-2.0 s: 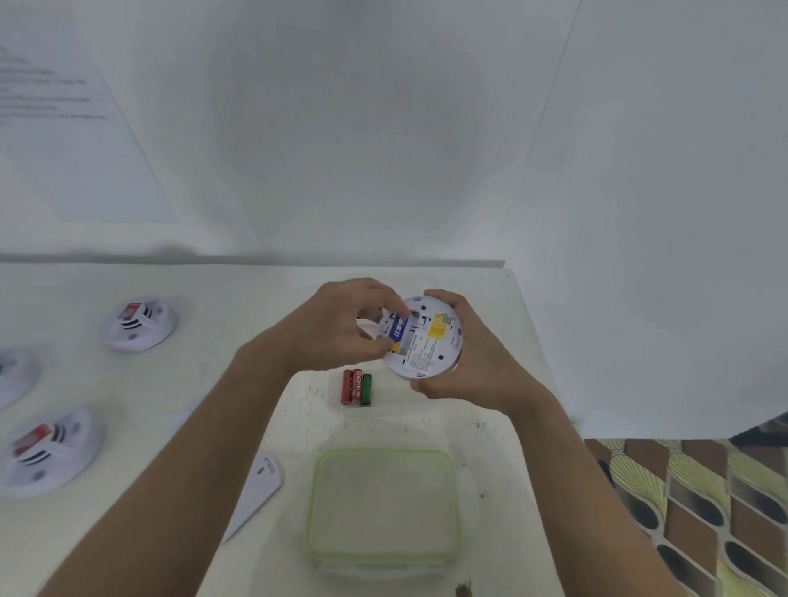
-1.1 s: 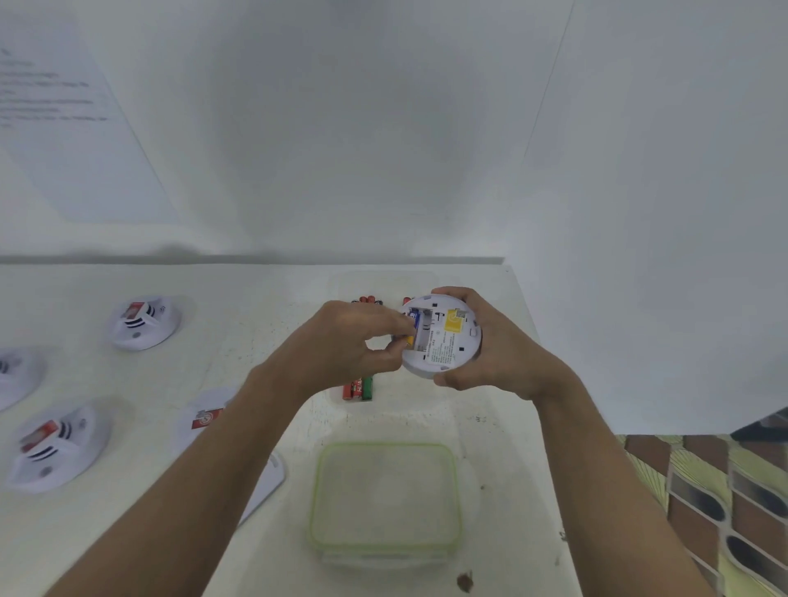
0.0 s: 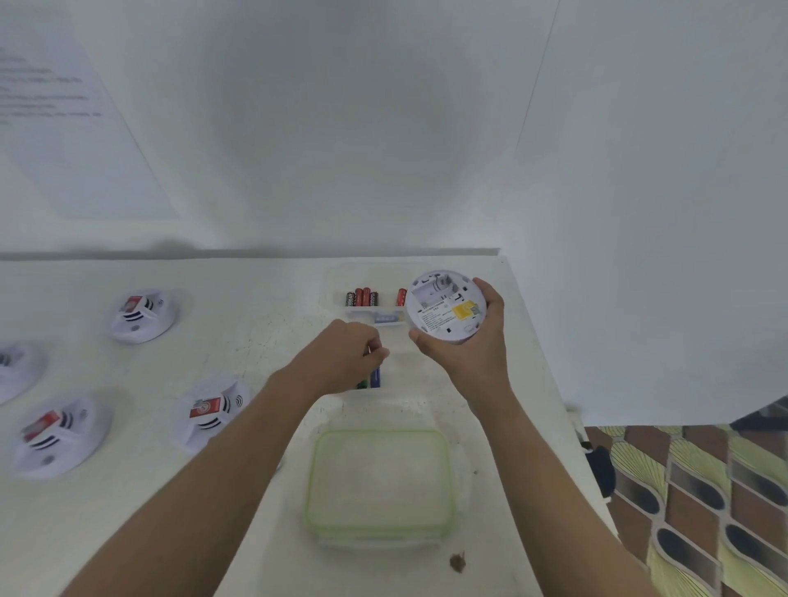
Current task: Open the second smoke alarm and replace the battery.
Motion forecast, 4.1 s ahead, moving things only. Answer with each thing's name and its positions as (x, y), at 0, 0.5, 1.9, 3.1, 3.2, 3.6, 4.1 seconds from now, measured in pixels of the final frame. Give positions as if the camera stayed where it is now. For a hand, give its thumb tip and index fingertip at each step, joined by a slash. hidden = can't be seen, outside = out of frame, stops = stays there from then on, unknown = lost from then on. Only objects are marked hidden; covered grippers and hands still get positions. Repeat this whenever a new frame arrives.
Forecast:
white round smoke alarm: (446, 306) (450, 305) (451, 274) (450, 277) (450, 278) (442, 285) (433, 289)
red battery: hidden hidden (381, 297) (402, 241) (409, 233) (421, 264) (426, 268)
left hand: (385, 343)/(376, 354) (389, 352)/(377, 353) (380, 297)/(376, 287) (387, 238)/(414, 230) (395, 233)/(416, 222) (421, 255)/(424, 243) (422, 254)/(424, 248)
right hand: (413, 338)/(466, 284) (422, 337)/(469, 282) (423, 301)/(469, 255) (423, 306)/(467, 258) (423, 306)/(466, 258) (421, 323)/(456, 265) (419, 327)/(445, 262)

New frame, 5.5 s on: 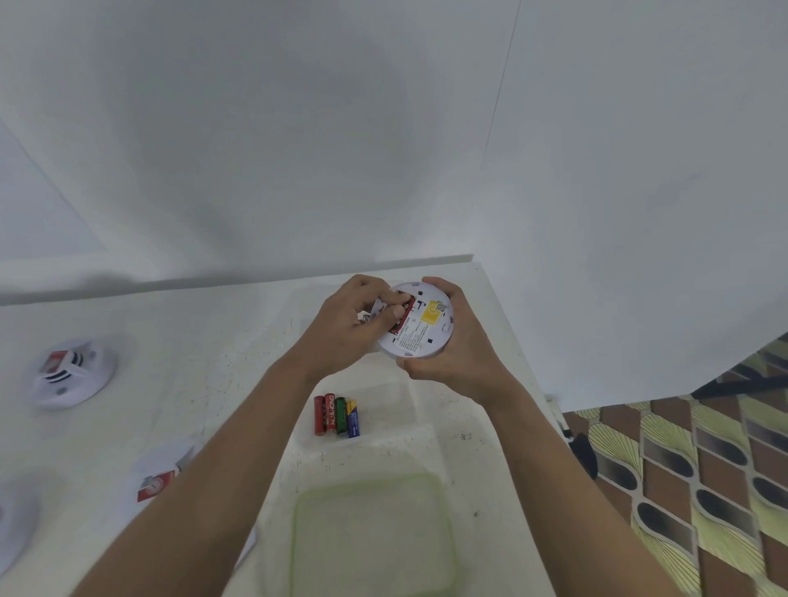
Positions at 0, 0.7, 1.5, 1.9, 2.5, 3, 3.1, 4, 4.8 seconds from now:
white round smoke alarm: (414, 320) (444, 319) (447, 323) (445, 326) (439, 326) (434, 331) (434, 332) (443, 362) (389, 456)
red battery: (403, 315) (435, 310) (437, 315) (435, 318) (427, 321) (423, 323) (422, 325) (430, 354) (374, 448)
red battery: hidden (375, 321) (383, 304) (382, 284) (412, 311) (413, 319) (412, 323) (419, 349) (362, 443)
left hand: (397, 308)/(407, 298) (377, 319)/(372, 309) (385, 315)/(385, 303) (389, 283)/(394, 280) (403, 308)/(423, 300) (403, 326)/(420, 311) (400, 329)/(419, 313) (412, 357)/(431, 349) (249, 532)/(257, 510)
right hand: (396, 362)/(421, 289) (425, 361)/(456, 293) (427, 364)/(460, 294) (428, 370)/(456, 299) (421, 371)/(450, 295) (418, 374)/(444, 297) (417, 375)/(444, 297) (433, 416)/(452, 324) (379, 533)/(397, 415)

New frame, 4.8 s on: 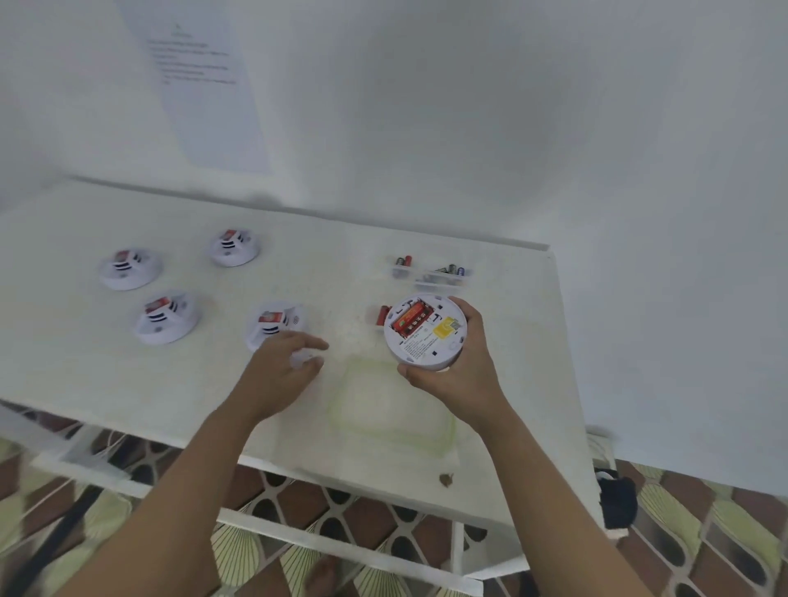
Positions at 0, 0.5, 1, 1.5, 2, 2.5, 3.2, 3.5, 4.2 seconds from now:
white round smoke alarm: (425, 330) (376, 337) (317, 324) (266, 317) (262, 308) (273, 308) (278, 305) (269, 302) (271, 297)
red battery: (416, 321) (365, 328) (306, 316) hidden hidden hidden hidden hidden hidden
red battery: (409, 315) (356, 323) (297, 313) hidden hidden hidden hidden hidden hidden
white plastic mounting plate: (303, 357) (288, 379) (233, 334) (201, 291) (217, 297) (219, 298) (232, 292) (244, 293) (251, 283)
left hand: (319, 359)/(327, 349) (300, 394)/(302, 365) (244, 357)/(243, 314) (221, 313)/(231, 265) (239, 323)/(257, 279) (245, 321)/(269, 291) (247, 321)/(271, 274) (240, 325)/(256, 269) (239, 321)/(256, 276)
right hand: (403, 375)/(439, 307) (358, 382)/(386, 312) (301, 369)/(336, 295) (254, 361)/(272, 285) (259, 351)/(267, 272) (266, 345)/(277, 271) (268, 334)/(288, 267) (268, 331)/(291, 264) (258, 320)/(287, 278)

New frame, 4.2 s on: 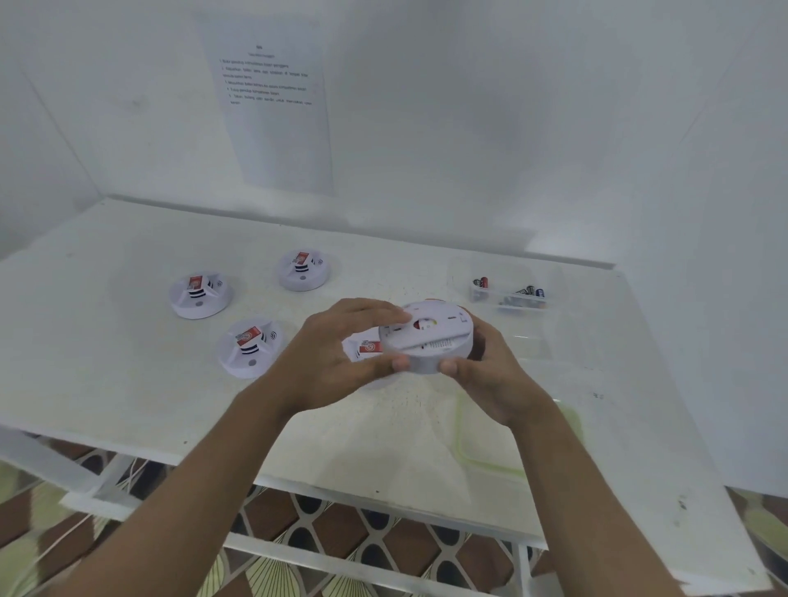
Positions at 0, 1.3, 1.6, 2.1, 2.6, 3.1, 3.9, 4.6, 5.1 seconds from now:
white round smoke alarm: (426, 335) (387, 338) (388, 340) (389, 340) (389, 340) (375, 342) (351, 332) (370, 298) (389, 281)
left hand: (406, 363)/(410, 314) (400, 365)/(382, 303) (401, 366)/(382, 306) (398, 365)/(380, 305) (401, 364)/(380, 304) (376, 363)/(353, 312) (339, 351)/(322, 300) (366, 306)/(345, 267) (391, 289)/(370, 252)
right hand: (429, 362)/(416, 311) (408, 340)/(414, 303) (408, 341)/(414, 307) (411, 342)/(416, 306) (409, 342)/(415, 306) (393, 344)/(401, 306) (362, 337)/(373, 302) (392, 296)/(393, 269) (410, 274)/(408, 253)

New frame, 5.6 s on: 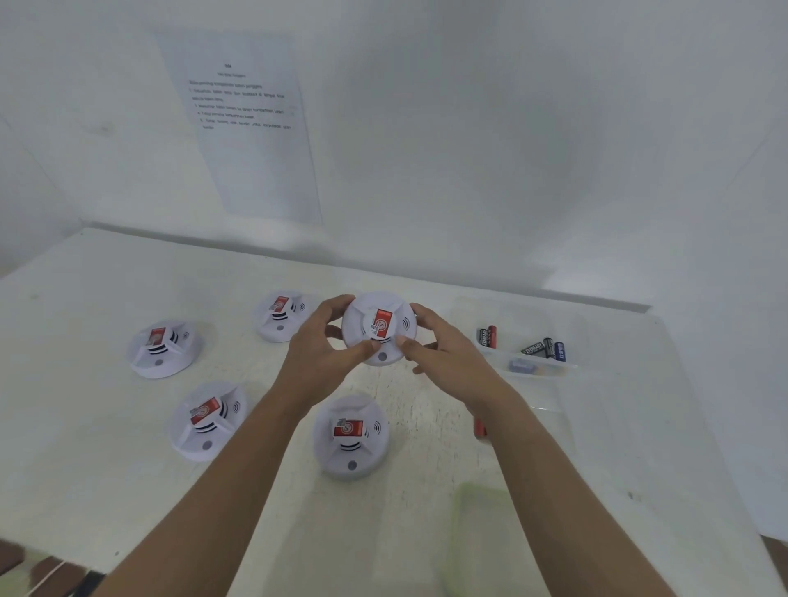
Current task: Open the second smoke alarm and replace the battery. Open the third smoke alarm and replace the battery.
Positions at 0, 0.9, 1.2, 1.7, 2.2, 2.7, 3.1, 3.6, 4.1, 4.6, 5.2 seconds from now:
white round smoke alarm: (379, 327) (385, 334) (383, 339) (364, 336) (382, 343) stops
white round smoke alarm: (208, 421) (208, 421) (208, 421) (208, 421) (207, 420) (212, 417) (240, 413) (379, 455) (529, 507) (582, 541) (553, 531)
white plastic mounting plate: hidden hidden hidden hidden hidden hidden hidden (356, 466) (535, 524) (601, 564) (578, 574)
left hand: (378, 339)/(356, 298) (381, 338)/(376, 322) (379, 347)/(374, 338) (313, 347)/(314, 328) (155, 429)/(141, 403) (155, 437)/(144, 415) (154, 430)/(149, 409) (337, 430)/(350, 475) (501, 476)/(493, 504) outside/(574, 479) (571, 596)/(535, 494)
right hand: (395, 329)/(392, 304) (395, 340)/(395, 335) (396, 345)/(399, 336) (345, 343)/(355, 309) (202, 446)/(230, 378) (188, 463)/(226, 385) (197, 460)/(253, 372) (346, 521)/(388, 413) (522, 592)/(529, 467) outside/(567, 485) outside/(549, 485)

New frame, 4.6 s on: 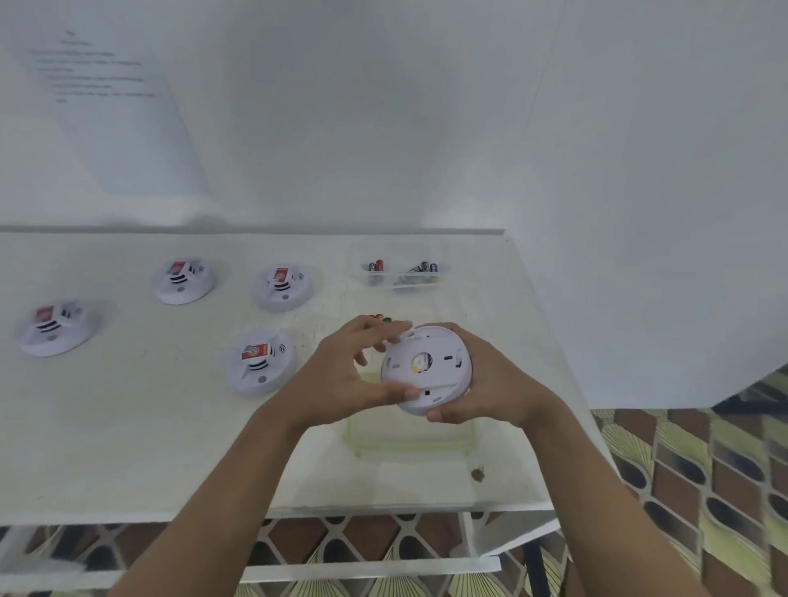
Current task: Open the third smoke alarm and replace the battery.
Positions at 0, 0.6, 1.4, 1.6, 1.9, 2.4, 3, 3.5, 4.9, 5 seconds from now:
white round smoke alarm: (426, 368) (411, 371) (378, 388) (369, 387) (373, 377) (363, 358) (355, 363) (375, 309) (409, 334) (412, 334)
white plastic mounting plate: (422, 362) (405, 368) (364, 389) (354, 388) (322, 376) (265, 419) (270, 424) hidden hidden hidden
left hand: (421, 395)/(415, 327) (410, 392)/(391, 345) (357, 425)/(357, 369) (344, 422)/(347, 363) (318, 410)/(313, 360) (268, 448)/(262, 401) (280, 371)/(283, 371) (348, 325)/(357, 327) (381, 330)/(397, 315) (385, 328)/(402, 313)
right hand: (430, 419)/(417, 338) (413, 424)/(404, 340) (384, 439)/(366, 356) (373, 437)/(359, 354) (373, 430)/(360, 349) (351, 409)/(358, 331) (345, 415)/(344, 332) (389, 336)/(401, 290) (402, 400)/(408, 294) (407, 393)/(413, 294)

